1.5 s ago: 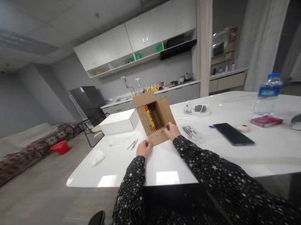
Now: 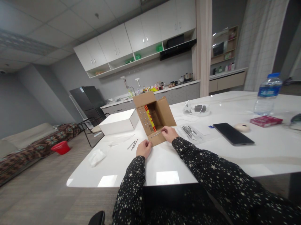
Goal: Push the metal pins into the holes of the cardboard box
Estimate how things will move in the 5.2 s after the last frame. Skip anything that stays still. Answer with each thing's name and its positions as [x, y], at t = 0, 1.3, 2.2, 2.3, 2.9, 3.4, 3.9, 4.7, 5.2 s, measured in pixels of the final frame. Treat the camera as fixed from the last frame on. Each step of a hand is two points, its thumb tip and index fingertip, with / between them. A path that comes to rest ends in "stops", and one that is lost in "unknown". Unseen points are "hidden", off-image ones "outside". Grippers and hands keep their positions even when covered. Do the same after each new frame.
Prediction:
right hand: [163, 132]/[161, 132] [164, 132]/[163, 132] [160, 140]/[160, 140] [159, 141]/[160, 141] [162, 137]/[163, 132] [162, 137]/[163, 132] [160, 141]/[161, 140] stops

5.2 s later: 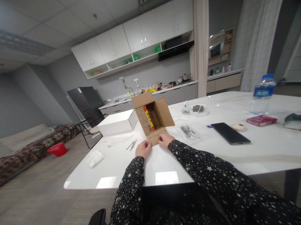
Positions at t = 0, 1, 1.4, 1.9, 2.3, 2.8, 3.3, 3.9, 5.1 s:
right hand: [159, 141]/[160, 141] [159, 141]/[160, 141] [159, 139]/[160, 140] [155, 143]/[156, 142] [161, 134]/[161, 134] [163, 133]/[162, 132] stops

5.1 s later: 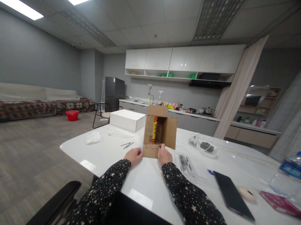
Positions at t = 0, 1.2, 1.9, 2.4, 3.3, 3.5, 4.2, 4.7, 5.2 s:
dark metal pin: [157, 148] [156, 148] [157, 148] [154, 152] hidden hidden hidden [144, 163] [143, 161]
right hand: [159, 148]/[160, 148] [159, 148]/[159, 148] [159, 149]/[158, 148] [153, 153]/[152, 152] [143, 166]/[141, 165] [143, 165]/[141, 164] [142, 165]/[141, 164] [143, 164]/[142, 164] [153, 151]/[153, 149]

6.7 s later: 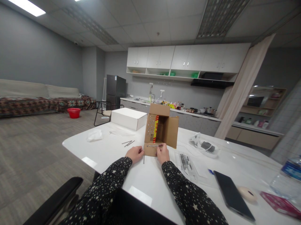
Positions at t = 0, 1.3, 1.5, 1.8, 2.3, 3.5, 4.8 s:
dark metal pin: [157, 146] [158, 146] [153, 151] [149, 156] [148, 160] stops
right hand: [158, 147]/[159, 145] [157, 146]/[157, 145] [151, 150]/[151, 149] [148, 158]/[147, 157] [148, 163]/[147, 162] [157, 148]/[158, 146] [157, 149]/[157, 146]

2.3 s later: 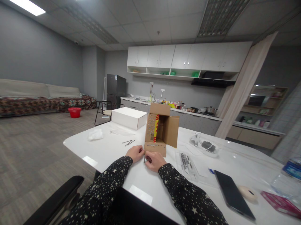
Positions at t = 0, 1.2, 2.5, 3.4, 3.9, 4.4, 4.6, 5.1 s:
right hand: [149, 162]/[147, 161] [158, 147]/[158, 145] [157, 148]/[157, 146] [156, 148]/[157, 145] [156, 147]/[157, 145] [158, 145]/[159, 144] stops

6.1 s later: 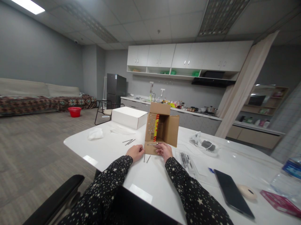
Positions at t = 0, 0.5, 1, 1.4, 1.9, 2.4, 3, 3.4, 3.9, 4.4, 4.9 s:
dark metal pin: [155, 145] [155, 145] [155, 145] [155, 145] [155, 145] [155, 145] [154, 145] [153, 145] [150, 147] [147, 155] [147, 157]
right hand: [159, 144]/[159, 143] [158, 145]/[157, 142] [158, 144]/[157, 143] [159, 144]/[157, 143] [159, 143]/[158, 143] [158, 145]/[157, 143] [155, 144]/[156, 143] [154, 145]/[153, 143] [151, 149]/[148, 145] [147, 154]/[144, 152] [148, 155]/[145, 154]

